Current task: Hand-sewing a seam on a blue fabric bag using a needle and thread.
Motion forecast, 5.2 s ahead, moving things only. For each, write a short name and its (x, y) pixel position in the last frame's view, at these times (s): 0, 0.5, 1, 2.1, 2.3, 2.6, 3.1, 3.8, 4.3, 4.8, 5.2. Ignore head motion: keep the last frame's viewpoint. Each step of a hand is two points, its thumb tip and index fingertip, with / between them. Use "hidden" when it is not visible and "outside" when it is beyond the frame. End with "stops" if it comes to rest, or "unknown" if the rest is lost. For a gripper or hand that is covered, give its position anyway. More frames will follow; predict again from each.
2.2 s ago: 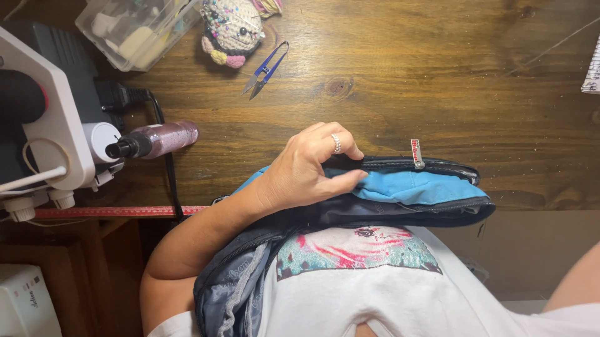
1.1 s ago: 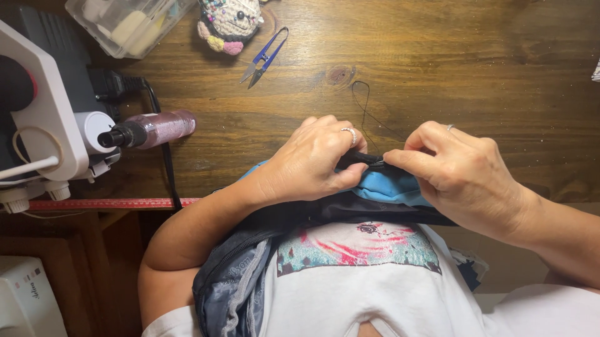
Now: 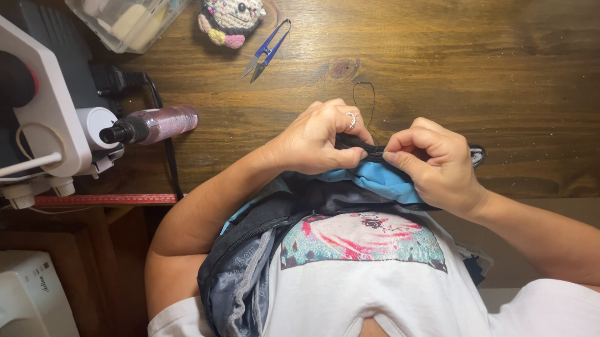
left hand: (361, 152)/(369, 147) (365, 150)/(373, 146) (365, 146)/(371, 140) (363, 147)/(369, 141) (362, 146)/(369, 141) (365, 139)/(371, 140) (366, 147)/(372, 145) stops
right hand: (387, 149)/(388, 152) (386, 144)/(390, 148) (383, 141)/(386, 144) (387, 143)/(387, 147) (388, 142)/(388, 146) (398, 141)/(394, 145) (404, 142)/(392, 146) (396, 144)/(392, 150) (391, 147)/(392, 152) (398, 146)/(394, 152) (398, 148)/(396, 153)

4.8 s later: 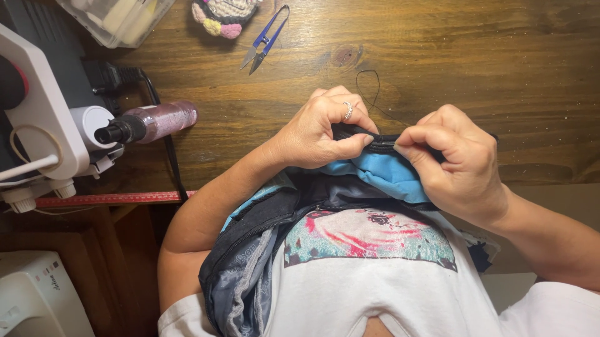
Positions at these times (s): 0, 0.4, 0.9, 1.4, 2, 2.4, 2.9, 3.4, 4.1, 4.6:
blue and black fabric bag: (333, 187) (332, 188) (332, 188) (332, 189) (333, 180) (331, 177) stops
sewing needle with black thread: (388, 143) (389, 144) (386, 144) (386, 146) (383, 141) (376, 138) (377, 142) (374, 139) (378, 135) hidden
left hand: (369, 140)/(375, 137) (369, 140)/(376, 137) (368, 141)/(375, 137) (370, 142)/(376, 138) (367, 133)/(374, 133) (365, 133)/(371, 133) (360, 135)/(365, 132) (356, 135)/(363, 133) (351, 116)/(368, 122) (356, 116)/(369, 114)
right hand: (404, 138)/(401, 144) (405, 139)/(402, 145) (402, 137)/(398, 144) (407, 138)/(399, 145) (387, 138)/(392, 142) (379, 136)/(385, 139) (379, 138)/(388, 144) (372, 135)/(381, 141) (379, 139)/(385, 135) (379, 144)/(385, 135)

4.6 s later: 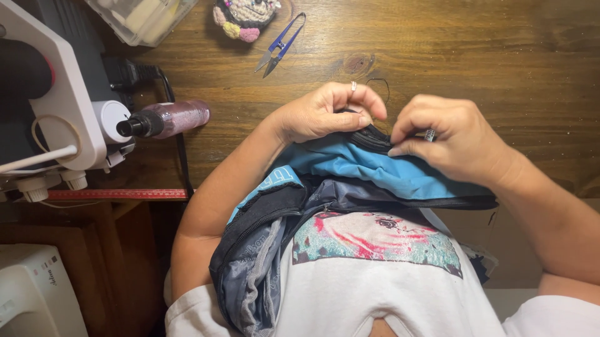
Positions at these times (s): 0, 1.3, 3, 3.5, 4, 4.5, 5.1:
blue and black fabric bag: (337, 181) (331, 187) (352, 189) (349, 191) stops
left hand: (368, 120)/(380, 119) (351, 140)/(354, 112) (369, 140)/(369, 137) (378, 152)/(370, 147) (374, 155)/(370, 146) (370, 150)/(373, 146) (370, 148)/(375, 144)
right hand: (389, 148)/(395, 140) (380, 139)/(382, 138) unknown

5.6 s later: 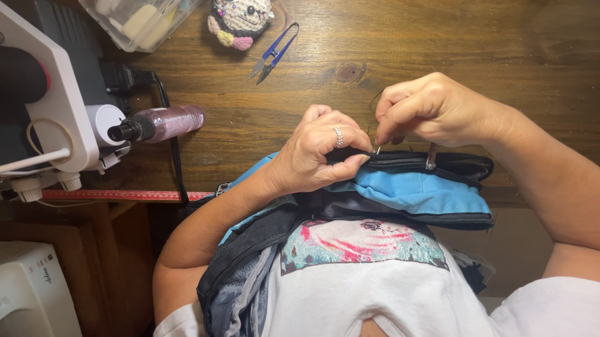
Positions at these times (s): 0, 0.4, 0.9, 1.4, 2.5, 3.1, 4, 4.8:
sewing needle with black thread: (378, 150) (380, 146) (384, 139) (388, 131) (377, 149) stops
right hand: (400, 122)/(379, 144) (385, 127)/(383, 139) (526, 43)/(524, 45) (396, 109)/(386, 126) (375, 149)/(373, 148) (386, 141)/(376, 141) (379, 147)/(375, 144) (380, 155)/(377, 149)

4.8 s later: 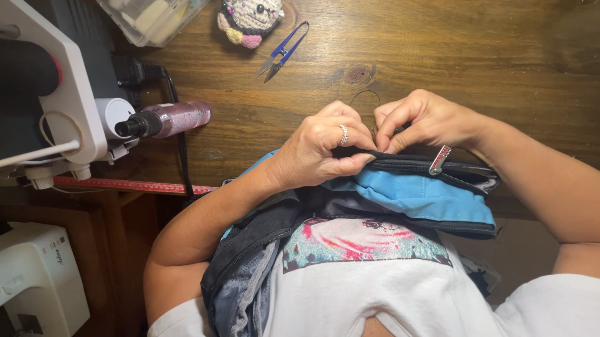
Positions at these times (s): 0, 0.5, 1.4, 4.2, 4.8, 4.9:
blue and black fabric bag: (342, 196) (343, 196) (342, 197) (340, 209) stops
sewing needle with black thread: (385, 152) (384, 151) hidden (449, 151) (391, 167) (389, 167)
left hand: (372, 156)/(376, 149) (371, 155)/(376, 149) (373, 159)/(380, 151) (375, 185)/(367, 167) (367, 166)/(364, 171) (367, 163)/(367, 172)
right hand: (385, 159)/(383, 152) (382, 157)/(381, 153) (379, 167)/(378, 161) (516, 143)/(456, 135) (422, 160)/(403, 162) (424, 160)/(401, 164)

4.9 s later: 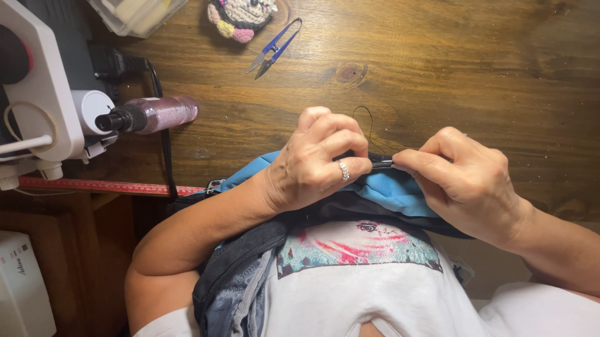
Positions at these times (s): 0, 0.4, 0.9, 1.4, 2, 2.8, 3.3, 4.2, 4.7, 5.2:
left hand: (368, 157)/(367, 166) (366, 155)/(368, 166) (372, 162)/(376, 164) (371, 161)/(370, 161) (370, 157)/(368, 152) (376, 161)/(373, 159) (372, 152)/(370, 159) (366, 164)/(365, 159) (363, 158)/(360, 159) (373, 146)/(364, 154)
right hand: (420, 155)/(398, 159) (432, 153)/(402, 160) (422, 153)/(411, 166) (392, 151)/(394, 156) (390, 153)/(392, 155) (390, 158)/(398, 160) (386, 159)/(392, 163) (387, 170)/(389, 166) (382, 167)/(383, 156) (370, 150)/(369, 134)

